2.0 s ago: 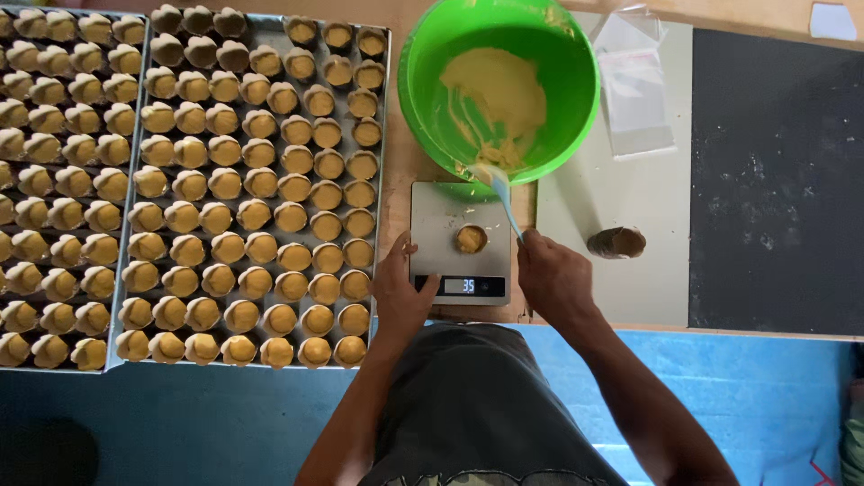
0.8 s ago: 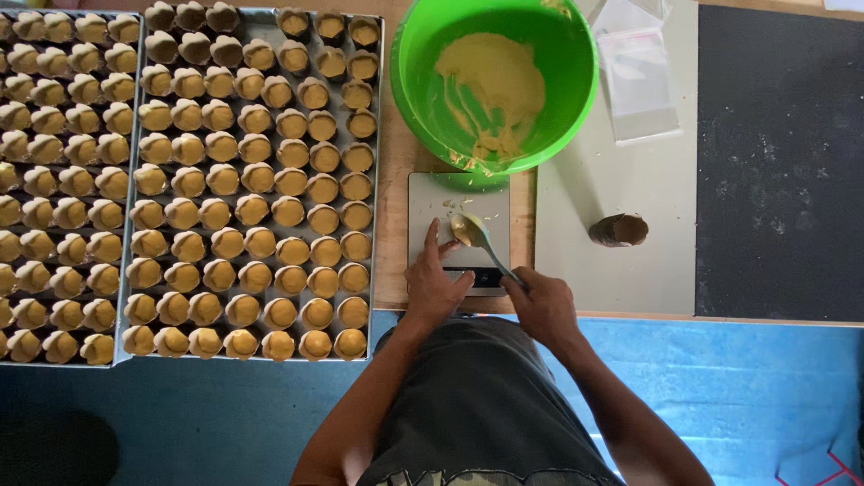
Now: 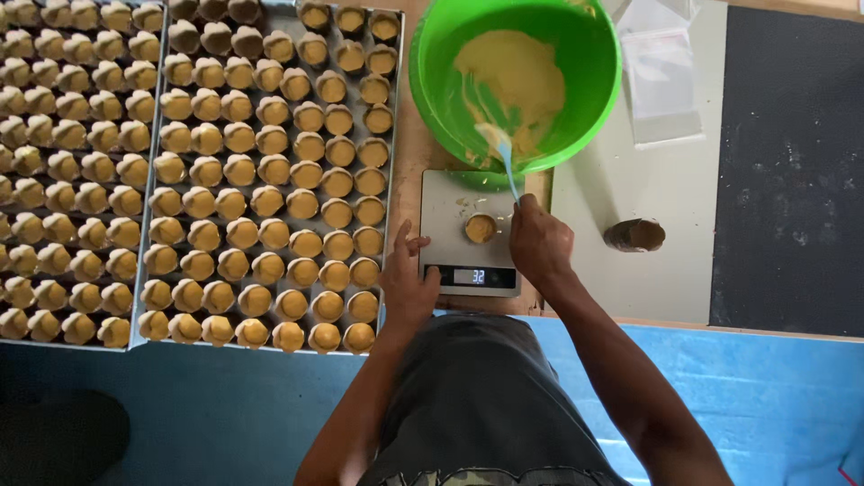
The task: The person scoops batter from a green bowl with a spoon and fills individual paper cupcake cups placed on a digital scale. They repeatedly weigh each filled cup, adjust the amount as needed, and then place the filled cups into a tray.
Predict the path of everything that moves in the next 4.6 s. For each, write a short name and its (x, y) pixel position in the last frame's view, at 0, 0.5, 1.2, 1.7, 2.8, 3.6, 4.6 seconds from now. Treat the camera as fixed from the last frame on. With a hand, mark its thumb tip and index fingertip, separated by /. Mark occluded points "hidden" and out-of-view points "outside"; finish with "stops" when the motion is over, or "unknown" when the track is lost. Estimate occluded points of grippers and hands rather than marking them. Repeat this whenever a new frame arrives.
light blue plastic spoon: (508, 163) (523, 151) (518, 165) (554, 202) (542, 49) (533, 87) (523, 132)
brown paper cupcake cup: (479, 228) (486, 232) (269, 14) (279, 8) stops
brown paper cupcake cup: (244, 9) (244, 9) (244, 9) (244, 9) (368, 129) (479, 216) (479, 216)
left hand: (430, 267)/(406, 221) (489, 247)/(480, 189) (281, 17)/outside outside (344, 99)/(346, 93) (459, 181)/(451, 151) (393, 230)/(374, 207)
right hand: (517, 208)/(522, 217) (536, 204)/(539, 215) (520, 204)/(523, 204) (552, 238)/(552, 243) (558, 72)/(555, 61) (554, 112)/(545, 104) (563, 148)/(569, 147)

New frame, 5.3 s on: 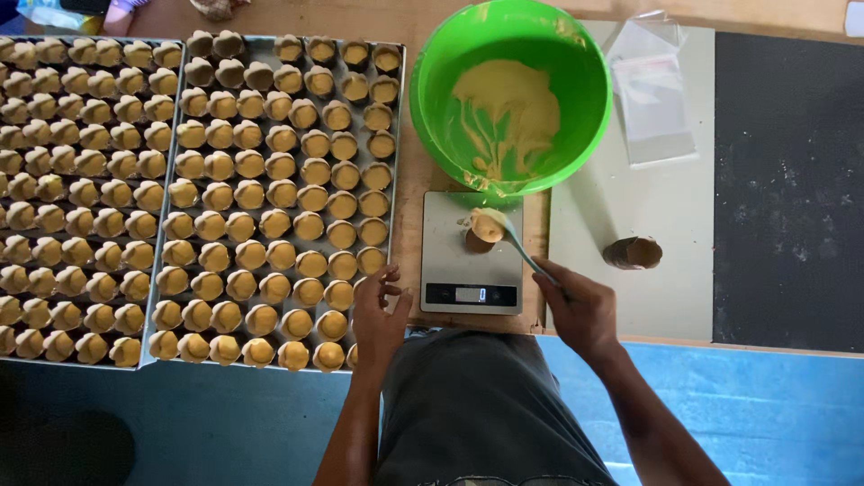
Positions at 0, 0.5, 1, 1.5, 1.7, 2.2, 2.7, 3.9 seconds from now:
light blue plastic spoon: (513, 240) (508, 252) (507, 257) (508, 260) (509, 260) (502, 257) (502, 262) (590, 211)
left hand: (408, 291)/(393, 266) (413, 297)/(398, 272) (409, 301)/(393, 276) (411, 302)/(395, 275) (409, 301)/(396, 274) (410, 299)/(394, 272) (411, 298)/(395, 273) (434, 284)/(419, 255)
right hand: (537, 276)/(535, 260) (533, 291)/(526, 275) (533, 299)/(525, 281) (536, 301)/(526, 286) (536, 301)/(528, 284) (523, 298)/(515, 280) (522, 304)/(513, 286) (604, 267)/(605, 251)

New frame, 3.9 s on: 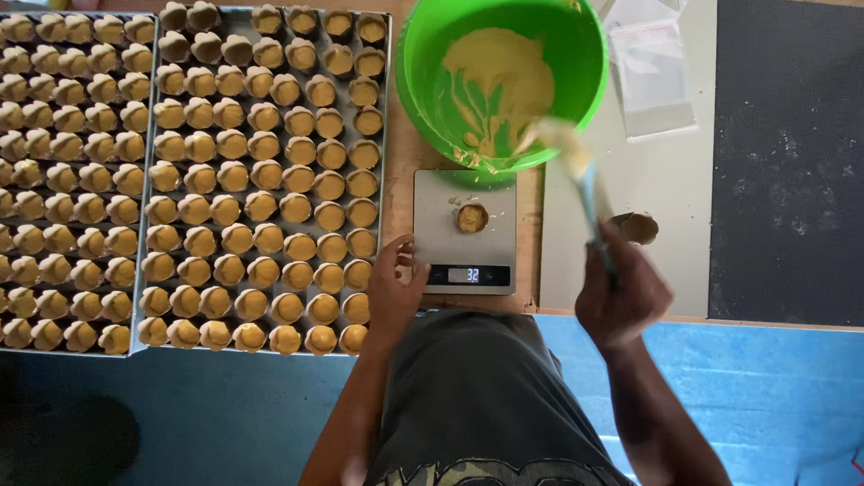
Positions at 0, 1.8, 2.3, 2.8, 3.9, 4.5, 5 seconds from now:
light blue plastic spoon: (585, 186) hidden (538, 100) (487, 20) (517, 95) (501, 133) (510, 146)
brown paper cupcake cup: (236, 50) hidden hidden (330, 113) (467, 230) stops
left hand: (425, 266)/(410, 236) (246, 23)/outside (229, 28)/outside (300, 80)/(295, 70) (433, 178)/(421, 161) (395, 194)/(380, 178) (382, 227)/(363, 207)

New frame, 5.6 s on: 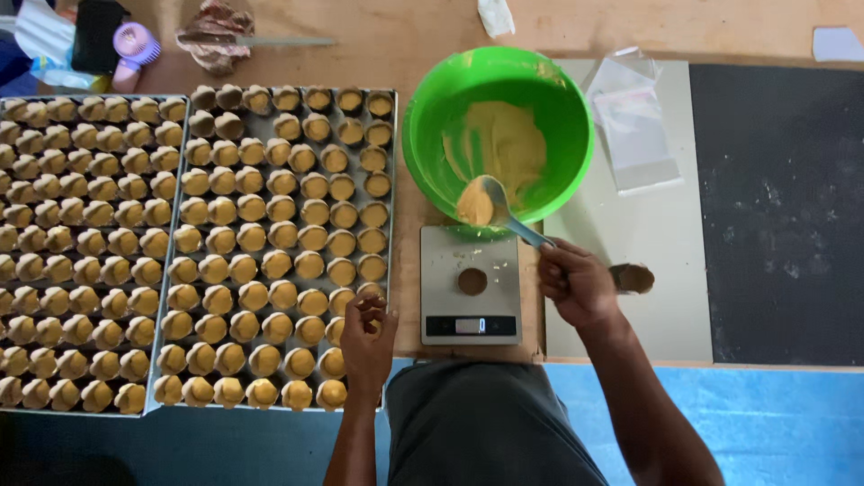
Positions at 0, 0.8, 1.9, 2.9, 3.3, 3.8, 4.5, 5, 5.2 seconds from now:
light blue plastic spoon: (514, 224) (504, 295) (511, 295) (564, 235) (533, 205) (498, 220) (506, 256) (490, 296) (488, 299)
left hand: (393, 311)/(375, 295) (409, 336)/(394, 318) (408, 335)/(394, 319) (412, 335)/(397, 317) (441, 326)/(418, 292) (459, 307)/(439, 258) (447, 311)/(427, 267) (459, 320)/(440, 276) (462, 321)/(440, 273)
right hand: (544, 250)/(536, 247) (542, 326)/(528, 311) (542, 323)/(534, 309) (595, 280)/(585, 260) (553, 243)/(550, 227) (513, 254)/(512, 251) (527, 303)/(524, 290) (510, 334)/(506, 321) (506, 336)/(502, 328)

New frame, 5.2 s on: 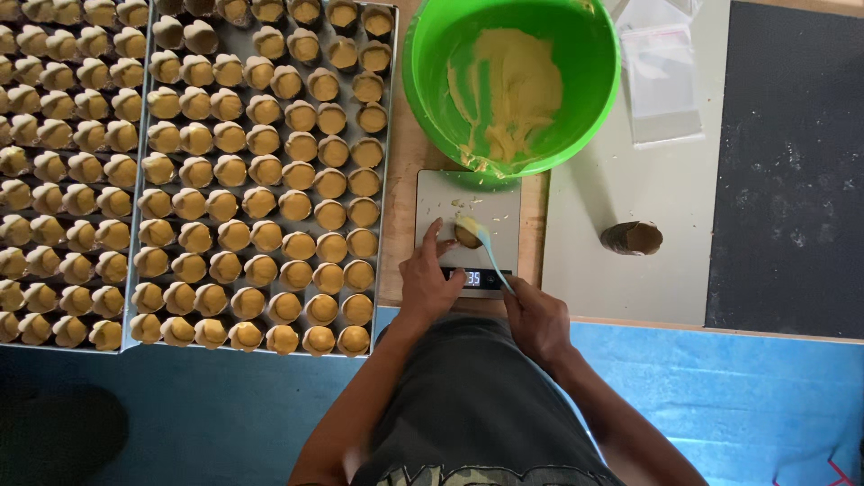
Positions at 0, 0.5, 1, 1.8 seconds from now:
light blue plastic spoon: (489, 250) (502, 247) (503, 166) (523, 160)
left hand: (458, 272)/(438, 220) (450, 275)/(425, 222) (411, 266)/(383, 216) (470, 257)/(453, 193)
right hand: (505, 289)/(500, 281) (528, 278)/(526, 289) (517, 209)/(516, 203) (530, 211)/(526, 199)

